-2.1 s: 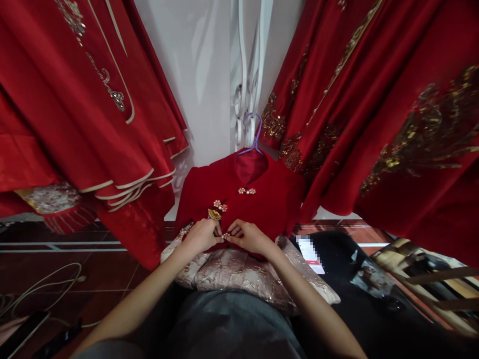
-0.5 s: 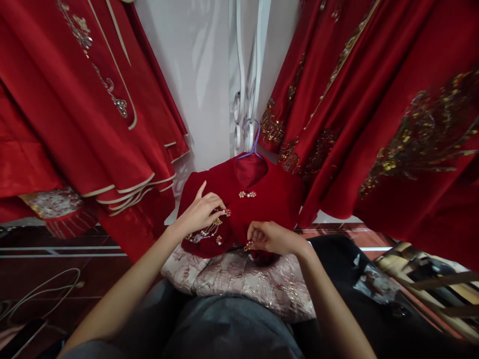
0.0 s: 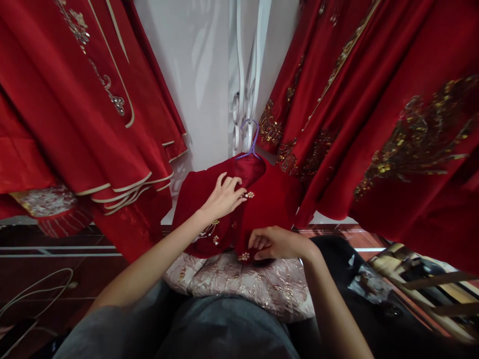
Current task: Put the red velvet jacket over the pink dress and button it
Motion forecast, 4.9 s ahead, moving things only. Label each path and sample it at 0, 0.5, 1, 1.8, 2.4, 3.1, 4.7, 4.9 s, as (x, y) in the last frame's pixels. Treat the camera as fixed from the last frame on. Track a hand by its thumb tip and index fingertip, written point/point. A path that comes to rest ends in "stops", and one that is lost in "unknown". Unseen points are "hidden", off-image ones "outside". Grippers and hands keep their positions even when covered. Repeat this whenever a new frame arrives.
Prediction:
red velvet jacket: (239, 209) (243, 210) (242, 210) (244, 212) (246, 185) (238, 182) (207, 207) (207, 207)
pink brocade dress: (239, 279) (239, 279) (239, 279) (239, 279) (239, 279) (236, 251) (244, 257) (246, 259)
left hand: (245, 198)/(245, 193) (248, 195)/(249, 195) (246, 192)/(247, 193) (250, 193)/(250, 196) (203, 189)/(208, 161) (193, 180)/(196, 178) (244, 206)/(243, 206) (251, 209)/(250, 209)
right hand: (257, 259)/(252, 251) (260, 236)/(257, 231) (261, 235)/(259, 230) (263, 235)/(261, 230) (250, 195)/(273, 179) (281, 175)/(282, 177) (290, 200)/(288, 202) (287, 191)/(284, 194)

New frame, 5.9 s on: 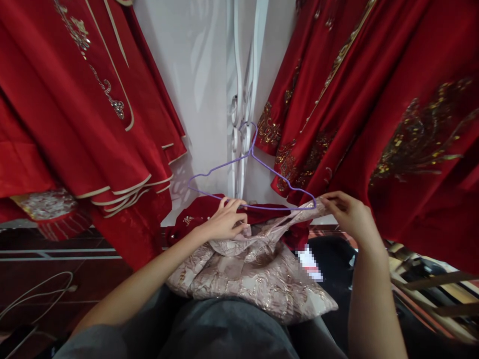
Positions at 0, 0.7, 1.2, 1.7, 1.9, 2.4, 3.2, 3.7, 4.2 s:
red velvet jacket: (210, 209) (210, 209) (210, 209) (210, 209) (210, 209) (210, 209) (191, 220) (186, 203) (238, 191)
pink brocade dress: (245, 264) (246, 265) (244, 265) (240, 260) (240, 257) (239, 258) (242, 255) (241, 256) (235, 278)
left hand: (248, 226)/(244, 227) (246, 226)/(243, 227) (253, 228)/(250, 229) (219, 191)/(220, 192) (185, 187)/(186, 188) (183, 189)/(184, 190) (199, 180)/(200, 183) (194, 167)/(192, 165) (207, 178)/(213, 175)

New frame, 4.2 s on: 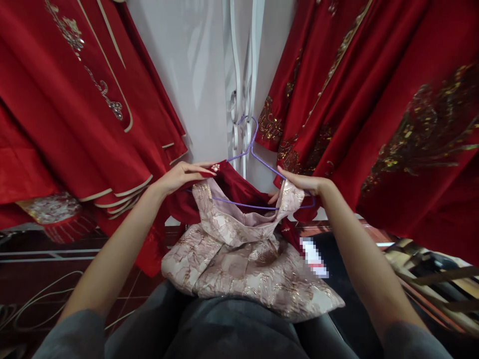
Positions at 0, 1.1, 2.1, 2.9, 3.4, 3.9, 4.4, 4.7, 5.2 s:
red velvet jacket: (239, 189) (245, 182) (241, 195) (244, 201) stops
left hand: (208, 177)/(214, 173) (190, 167)/(190, 162) (231, 218)/(235, 214) (244, 218)/(236, 206) (244, 220)/(241, 208) (246, 213)/(244, 207) (249, 210)/(245, 206) (247, 212)/(245, 206) (247, 208)/(248, 204)
right hand: (277, 169)/(273, 196) (315, 187)/(312, 174) (260, 204)/(260, 196) (252, 208)/(259, 200) (249, 213)/(250, 209) (251, 208)/(253, 205) (253, 207)/(253, 203) stops

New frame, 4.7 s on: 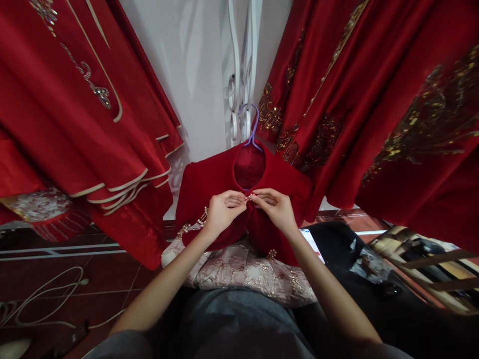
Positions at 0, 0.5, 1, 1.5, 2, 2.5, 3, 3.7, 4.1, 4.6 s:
left hand: (247, 204)/(245, 199) (246, 201)/(248, 196) (249, 199)/(251, 195) (248, 198)/(248, 195) (246, 197)/(250, 194) (248, 198)/(253, 197) (246, 199)/(242, 192) (253, 203)/(247, 191) (258, 205)/(264, 215) (246, 216)/(241, 214)
right hand: (253, 198)/(252, 194) (253, 198)/(253, 193) (255, 197)/(255, 193) (254, 197)/(254, 193) (252, 200)/(254, 194) (253, 199)/(256, 195) (250, 216)/(256, 192) (260, 210)/(264, 191) (273, 194)/(275, 183) (255, 219)/(258, 213)

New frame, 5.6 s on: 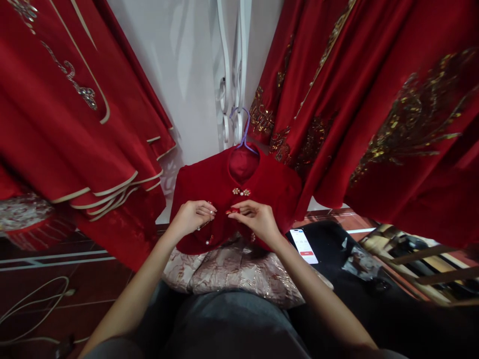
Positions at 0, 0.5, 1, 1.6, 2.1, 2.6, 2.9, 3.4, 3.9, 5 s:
left hand: (214, 218)/(215, 212) (216, 214)/(216, 209) (215, 212)/(217, 208) (212, 223)/(208, 217) (216, 244)/(215, 240) (221, 247)/(218, 241) (223, 245)/(219, 243) (223, 240)/(219, 235) (223, 241)/(220, 236) (218, 243)/(217, 238)
right hand: (232, 214)/(234, 208) (220, 211)/(219, 206) (219, 210)/(218, 205) (228, 211)/(227, 209) (242, 244)/(239, 235) (225, 243)/(225, 238) (223, 242)/(214, 238) (227, 236)/(216, 228) (226, 237)/(212, 220) (241, 238)/(234, 227)

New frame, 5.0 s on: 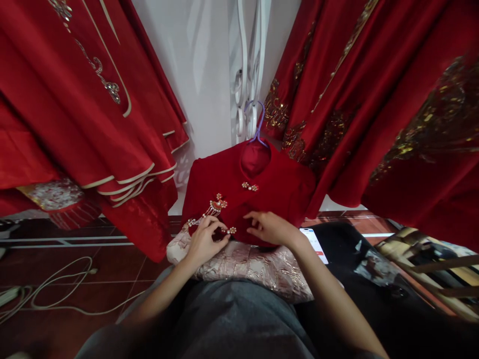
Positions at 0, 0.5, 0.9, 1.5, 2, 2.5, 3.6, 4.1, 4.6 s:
red velvet jacket: (247, 195) (247, 195) (248, 194) (245, 196) (245, 195) (245, 194) (247, 196) (246, 197) (250, 167)
left hand: (227, 234)/(226, 229) (230, 234)/(227, 233) (231, 234)/(227, 234) (224, 204)/(221, 201) (223, 208)/(226, 203) (224, 204)/(223, 203) (252, 189)/(255, 189) (241, 180)/(245, 170) (199, 166)/(200, 156)
right hand: (249, 231)/(243, 220) (235, 234)/(235, 232) (235, 236)/(236, 234) (260, 234)/(255, 230) (260, 233)/(257, 226) (259, 233)/(256, 226) (263, 232)/(259, 224) (255, 171)/(253, 172) (276, 175)/(291, 169)

